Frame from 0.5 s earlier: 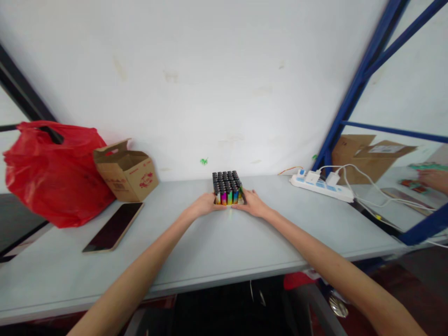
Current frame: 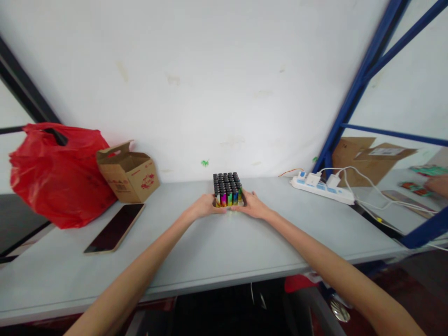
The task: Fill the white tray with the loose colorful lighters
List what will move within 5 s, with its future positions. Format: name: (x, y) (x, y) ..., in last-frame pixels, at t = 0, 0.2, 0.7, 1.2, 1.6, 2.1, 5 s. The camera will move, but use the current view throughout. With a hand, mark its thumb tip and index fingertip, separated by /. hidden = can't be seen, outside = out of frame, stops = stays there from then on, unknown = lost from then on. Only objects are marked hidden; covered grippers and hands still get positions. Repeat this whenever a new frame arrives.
white tray of colorful lighters: (229, 195) (229, 194) (228, 196) (226, 209) (226, 210) (225, 209) (194, 202)
white tray of colorful lighters: (226, 178) (226, 178) (226, 179) (225, 188) (224, 189) (238, 192) (248, 201)
left hand: (226, 211)/(218, 207) (214, 192)/(213, 189) unknown
right hand: (232, 206)/(233, 188) (250, 178)/(243, 175) (239, 168)/(229, 174) (238, 175)/(230, 180) (209, 179)/(215, 182) (225, 182)/(227, 181) (238, 185)/(240, 188)

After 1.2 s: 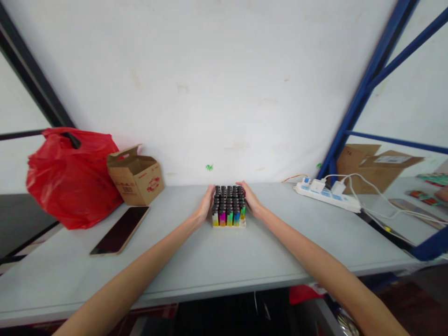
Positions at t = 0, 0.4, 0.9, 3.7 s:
white tray of colorful lighters: (230, 214) (230, 214) (230, 213) (198, 206)
white tray of colorful lighters: (230, 192) (229, 193) (243, 196) (252, 206)
left hand: (210, 184)/(217, 185) (214, 205)/(213, 199) (227, 227)/(223, 199) (248, 217)/(239, 186)
right hand: (242, 180)/(234, 185) (214, 183)/(219, 187) (229, 186)/(231, 186) (242, 189)/(244, 193)

